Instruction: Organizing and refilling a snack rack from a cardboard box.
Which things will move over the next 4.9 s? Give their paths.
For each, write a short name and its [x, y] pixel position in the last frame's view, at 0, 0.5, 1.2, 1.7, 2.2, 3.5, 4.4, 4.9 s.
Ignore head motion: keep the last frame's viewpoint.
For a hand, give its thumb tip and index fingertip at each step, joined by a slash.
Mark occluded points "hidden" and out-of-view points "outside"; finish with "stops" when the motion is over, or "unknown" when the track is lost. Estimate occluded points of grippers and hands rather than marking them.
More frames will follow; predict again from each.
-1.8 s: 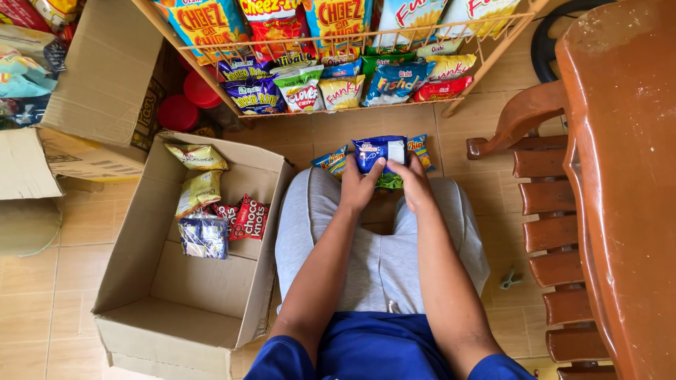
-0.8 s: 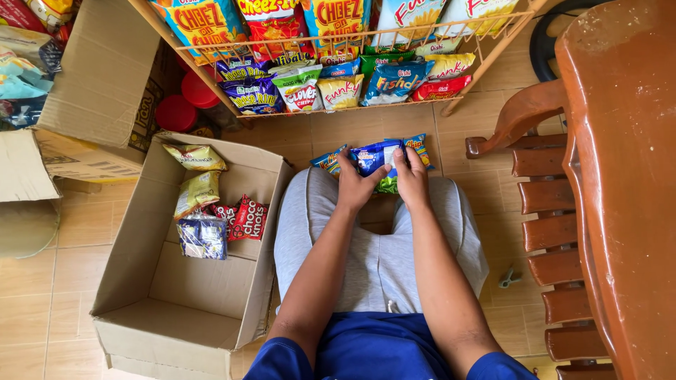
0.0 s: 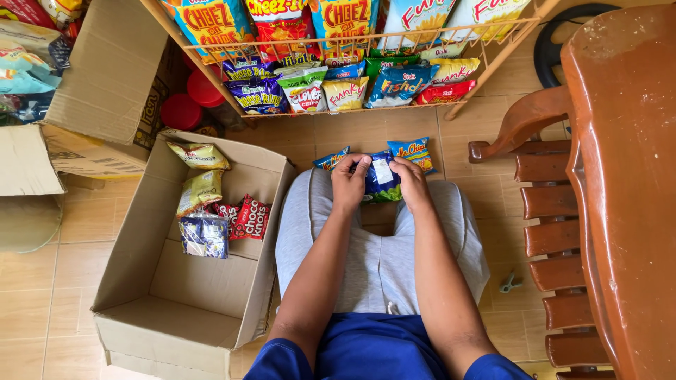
left hand: [368, 157]/[367, 158] [376, 159]/[373, 160] [372, 158]/[373, 159] [373, 158]/[371, 160] [391, 170]/[355, 150] [387, 167]/[372, 168] [369, 153]/[376, 157] [354, 151]/[365, 154]
right hand: [393, 162]/[386, 163] [395, 154]/[389, 160] [397, 153]/[395, 155] [396, 153]/[393, 157] [410, 148]/[405, 152] [408, 148]/[394, 153] [396, 148]/[387, 153] [397, 149]/[393, 154]

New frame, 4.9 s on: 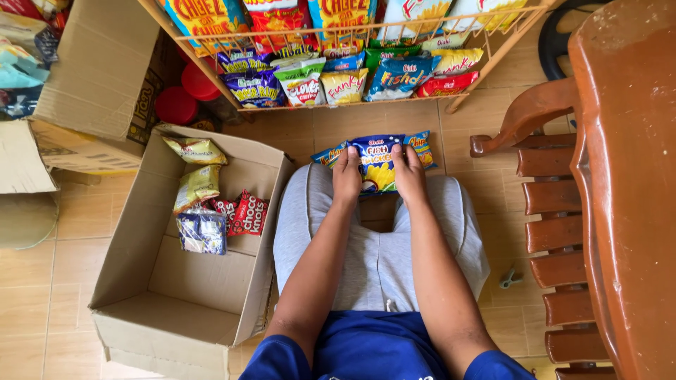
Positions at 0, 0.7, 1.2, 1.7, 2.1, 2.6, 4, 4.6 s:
blue Oishi Fish Crackers bag: [376, 164] [378, 162] outside outside outside outside hidden hidden
pale yellow Oishi Crackling bag: [198, 187] [198, 187] [198, 187] [198, 187] [198, 187] [198, 187] [198, 187] [220, 193]
left hand: [352, 148]/[363, 150] [354, 150]/[356, 154] outside outside outside outside [169, 197]/[164, 188] [173, 216]/[165, 199]
right hand: [396, 146]/[392, 151] [382, 160]/[389, 149] outside outside outside outside [205, 219]/[184, 200] [188, 210]/[168, 183]

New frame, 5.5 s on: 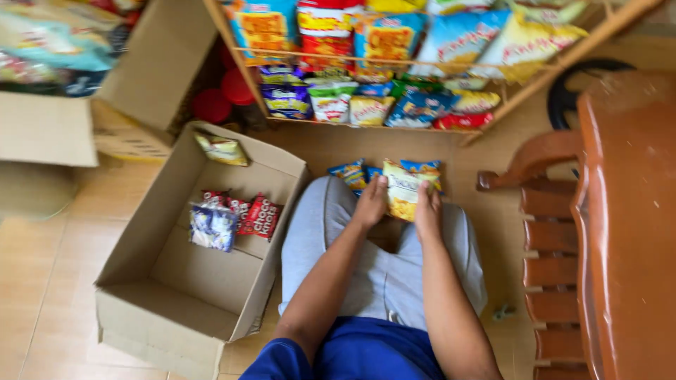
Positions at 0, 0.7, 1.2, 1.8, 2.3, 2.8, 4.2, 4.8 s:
pale yellow Oishi Crackling bag: [408, 191] [397, 186] [391, 180] [404, 182] [396, 178] [395, 183] [400, 178] outside
left hand: [383, 176]/[387, 177] [406, 185]/[388, 177] [406, 185]/[391, 170] [398, 176]/[390, 174] [386, 171]/[385, 171] [405, 178]/[383, 165] [397, 174]/[393, 174] outside
right hand: [428, 180]/[424, 175] [428, 172]/[417, 169] [419, 176]/[413, 172] [415, 177]/[415, 175] [411, 180]/[412, 170] [425, 173]/[410, 171] [401, 187]/[414, 170] outside

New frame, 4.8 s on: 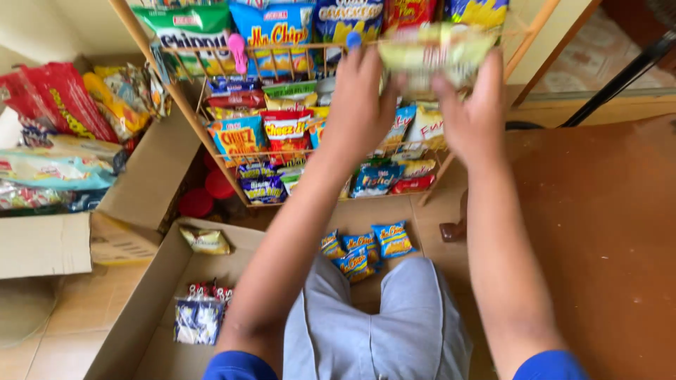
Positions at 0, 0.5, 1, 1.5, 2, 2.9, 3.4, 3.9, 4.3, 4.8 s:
pale yellow Oishi Crackling bag: [435, 58] [432, 17] [427, 22] [433, 17] outside [429, 17] [424, 11] [428, 0] [441, 3] hidden
left hand: [399, 77]/[392, 50] [396, 15]/outside [378, 22]/outside [371, 35]/outside [373, 25]/[378, 6] [404, 12]/outside [421, 30]/[394, 15] [417, 39]/[399, 2] [391, 136]/[375, 123] [367, 265]/[359, 256]
right hand: [435, 75]/[464, 47] [435, 22]/[457, 10] [437, 23]/[455, 16] [445, 19]/[448, 9] [463, 5]/outside [419, 28]/[459, 2] [420, 16]/[450, 2] [431, 16]/outside [475, 61]/[500, 38] [371, 266]/[369, 263]

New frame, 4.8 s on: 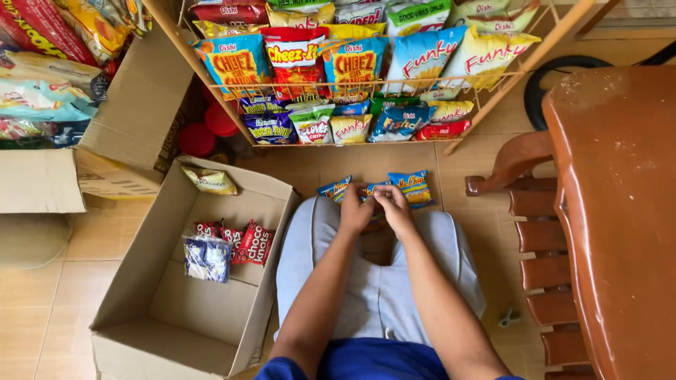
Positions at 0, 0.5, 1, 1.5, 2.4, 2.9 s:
pale yellow Oishi Crackling bag: [210, 180] [210, 180] [199, 185] [225, 206] [378, 204] [373, 202]
left hand: [375, 191]/[367, 181] [233, 203]/[224, 196] [182, 188]/[174, 178] [194, 178]/[192, 180] [369, 186]/[373, 185] [355, 174]/[361, 185]
right hand: [379, 192]/[378, 189] [274, 217]/[269, 203] [215, 206]/[219, 181] [225, 185]/[224, 184] [389, 181]/[387, 183] [371, 185]/[372, 182]

